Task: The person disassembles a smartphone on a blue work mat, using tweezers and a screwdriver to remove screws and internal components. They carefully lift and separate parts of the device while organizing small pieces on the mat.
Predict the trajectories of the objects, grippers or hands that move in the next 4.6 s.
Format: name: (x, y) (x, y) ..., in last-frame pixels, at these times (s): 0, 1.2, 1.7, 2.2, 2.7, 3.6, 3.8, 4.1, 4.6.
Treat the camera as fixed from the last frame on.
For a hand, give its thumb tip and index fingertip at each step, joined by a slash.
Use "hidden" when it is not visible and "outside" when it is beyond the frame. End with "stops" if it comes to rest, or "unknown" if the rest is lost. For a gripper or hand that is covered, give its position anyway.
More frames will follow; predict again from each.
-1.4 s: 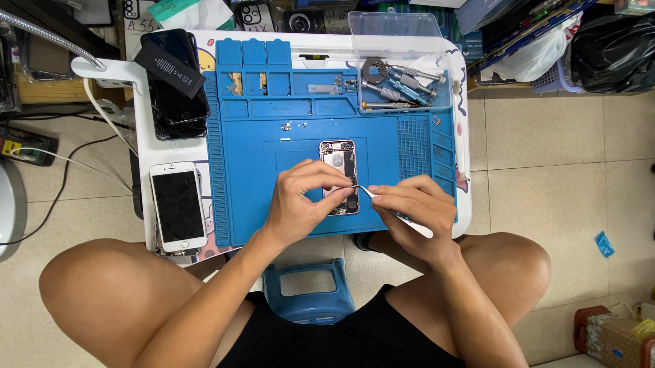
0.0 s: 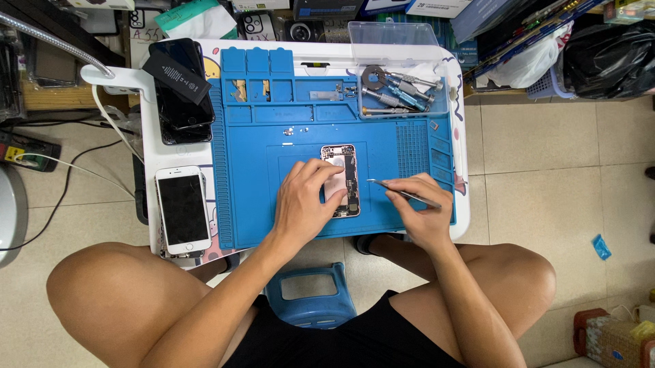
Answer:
curved metal tweezers: (406, 194) (405, 190) (421, 185) (389, 201) (365, 194) stops
left hand: (341, 192)/(340, 172) (345, 205)/(346, 183) (342, 208)/(342, 185) (346, 215)/(350, 191) stops
right hand: (385, 187)/(386, 186) (388, 186)/(389, 183) (401, 181)/(403, 174) (377, 195)/(384, 183) (363, 196)/(364, 188) stops

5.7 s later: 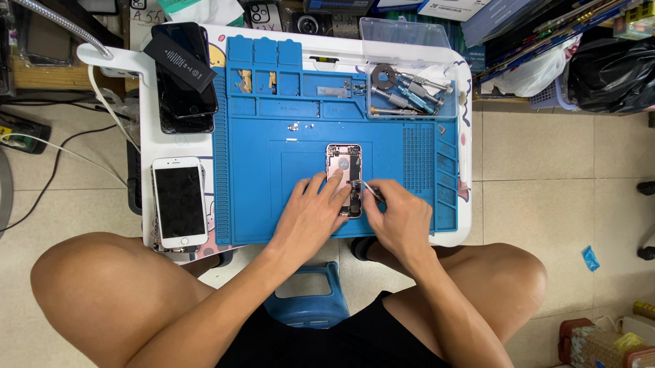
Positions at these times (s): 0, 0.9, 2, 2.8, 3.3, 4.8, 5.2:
curved metal tweezers: (374, 193) (363, 183) (364, 161) (344, 156) (344, 157) (373, 213) (381, 214)
right hand: (367, 191)/(367, 189) (348, 197)/(367, 185) (355, 164)/(355, 156) (350, 159)/(350, 153) (348, 159)/(349, 152) (368, 212)/(366, 209) (372, 210)/(374, 209)

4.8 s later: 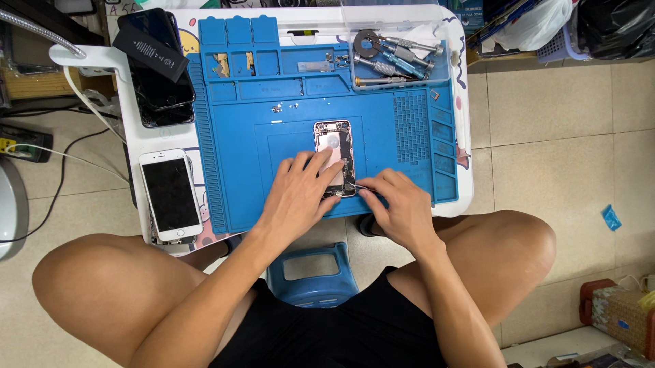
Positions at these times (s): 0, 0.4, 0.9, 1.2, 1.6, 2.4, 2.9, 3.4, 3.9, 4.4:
opened pink smartphone chassis: (336, 158) (335, 160) (333, 163) (330, 166) (321, 183) stops
curved metal tweezers: (366, 189) (375, 190) (368, 187) (363, 185) (356, 183) (333, 188) stops
left hand: (334, 200)/(340, 167) (338, 202)/(341, 167) (317, 215)/(324, 164) (308, 205)/(321, 158) (314, 202)/(323, 170) (325, 180)/(321, 168) stops
right hand: (361, 189)/(359, 186) (366, 187)/(368, 186) (321, 205)/(351, 178) (326, 203)/(352, 184) (335, 200)/(345, 174) (336, 192)/(334, 188) stops

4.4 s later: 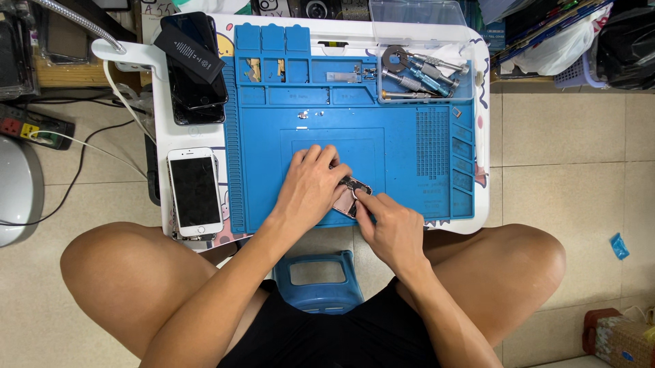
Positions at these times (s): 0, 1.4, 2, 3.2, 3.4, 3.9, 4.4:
curved metal tweezers: (357, 199) (371, 207) (365, 205) stops

